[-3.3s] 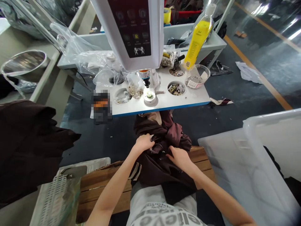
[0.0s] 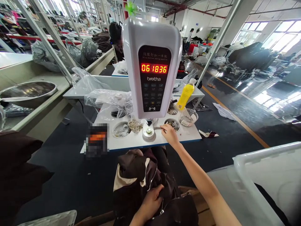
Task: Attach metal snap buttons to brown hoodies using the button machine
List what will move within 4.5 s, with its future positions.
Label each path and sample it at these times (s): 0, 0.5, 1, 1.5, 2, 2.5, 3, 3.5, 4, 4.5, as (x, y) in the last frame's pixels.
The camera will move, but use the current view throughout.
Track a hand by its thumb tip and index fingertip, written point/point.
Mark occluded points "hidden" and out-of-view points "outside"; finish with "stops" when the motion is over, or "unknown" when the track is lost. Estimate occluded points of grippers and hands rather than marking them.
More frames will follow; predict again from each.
brown zip hoodie with cream trim: (148, 187) (146, 189) (143, 190) (146, 190) (144, 190) (145, 189) (146, 182) (146, 185) (149, 195) (149, 195)
small metal snap part: (162, 127) (160, 127) (160, 127) (160, 124) (149, 124) hidden hidden hidden hidden hidden
round metal snap button: hidden hidden hidden hidden hidden hidden hidden (184, 112) (164, 152) (156, 163)
left hand: (163, 196)/(168, 195) (160, 195)/(165, 193) (156, 194)/(161, 192) (160, 193)/(166, 191) (160, 194)/(165, 189) (160, 193)/(165, 191) (159, 194)/(165, 191) (160, 193)/(166, 187) (153, 173)/(152, 166) (156, 169)/(155, 161)
right hand: (163, 129)/(159, 127) (163, 130)/(158, 127) (163, 129)/(158, 127) (161, 126)/(159, 124) (150, 125)/(151, 123) (165, 119)/(164, 116) (186, 122)/(184, 121) (185, 115)/(185, 114) (165, 150)/(164, 150) (160, 162)/(157, 160)

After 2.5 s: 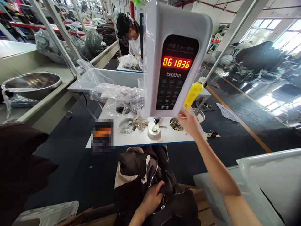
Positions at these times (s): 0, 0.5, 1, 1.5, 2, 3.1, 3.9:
brown zip hoodie with cream trim: (150, 186) (150, 179) (151, 183) (155, 189) stops
round metal snap button: hidden hidden (192, 111) (174, 152) (166, 163) (167, 165) (157, 126)
left hand: (164, 191)/(170, 190) (163, 192)/(169, 189) (165, 191)/(170, 185) (161, 172)/(160, 165) (165, 169)/(165, 161) (165, 171)/(168, 162) (162, 162)/(165, 162)
right hand: (174, 118)/(173, 114) (193, 122)/(191, 120) (194, 115)/(193, 114) (176, 150)/(174, 150) (171, 162)/(168, 160) (172, 167)/(168, 167) (158, 126)/(158, 128)

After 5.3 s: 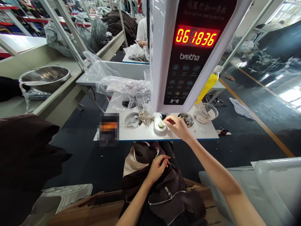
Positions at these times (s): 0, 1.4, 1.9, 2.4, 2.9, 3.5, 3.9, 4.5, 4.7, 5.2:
brown zip hoodie with cream trim: (159, 185) (159, 185) (159, 185) (159, 185) (159, 185) (165, 194) (167, 202) (166, 197) (164, 193) (168, 189)
left hand: (168, 159)/(170, 159) (167, 174)/(169, 169) (167, 174)/(169, 169) (167, 174)/(169, 169) (167, 177)/(169, 168) (160, 190)/(163, 190) (146, 171)/(149, 169) (148, 147)/(148, 153) (148, 151)/(147, 156) (161, 179)/(161, 158)
right hand: (166, 122)/(165, 124) (163, 122)/(163, 124) (162, 122)/(163, 125) (162, 123)/(163, 124) (172, 122)/(170, 122) (179, 177)/(173, 172) (181, 165)/(181, 169) (185, 157)/(183, 160) (176, 160)/(177, 159) (186, 163)/(181, 162)

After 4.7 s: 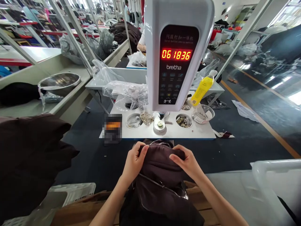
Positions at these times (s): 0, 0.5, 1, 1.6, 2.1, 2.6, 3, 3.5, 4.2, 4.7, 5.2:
brown zip hoodie with cream trim: (158, 181) (162, 180) (158, 186) (162, 188) (160, 192) (164, 189) (165, 190) (167, 191) (166, 190) (166, 189) (168, 185)
left hand: (146, 146)/(146, 151) (157, 172)/(158, 153) (152, 190)/(159, 178) (152, 196)/(152, 183) outside/(169, 187) (169, 209)/(176, 182) (180, 182)/(179, 177) (174, 171)/(175, 167) (171, 167)/(168, 165) (169, 164)/(166, 161) (173, 169)/(170, 167)
right hand: (171, 154)/(173, 154) (181, 158)/(176, 157) (182, 169)/(178, 178) (189, 179)/(183, 188) (177, 218)/(177, 224) (190, 212)/(187, 217) (196, 177)/(192, 184) (186, 170)/(190, 170) (184, 165)/(179, 166) (181, 170)/(179, 170) (188, 164)/(189, 174)

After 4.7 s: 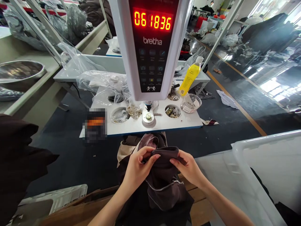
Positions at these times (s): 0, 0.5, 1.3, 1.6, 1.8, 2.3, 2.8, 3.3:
small white chalk piece: hidden hidden (192, 125) (171, 141) (164, 143) (162, 143) (163, 146) (167, 144)
left hand: (159, 155)/(156, 153) (163, 160)/(160, 158) (147, 153)/(145, 153) (147, 153)/(145, 153) (146, 155)/(145, 154) (146, 155)/(145, 155) (147, 154)/(145, 154) (146, 155)/(145, 152)
right hand: (171, 159)/(169, 159) (177, 153)/(179, 162) (194, 128)/(190, 126) (176, 144)/(173, 141) (169, 147)/(165, 145) (168, 148)/(163, 146) (168, 149)/(163, 147) (173, 145)/(168, 143)

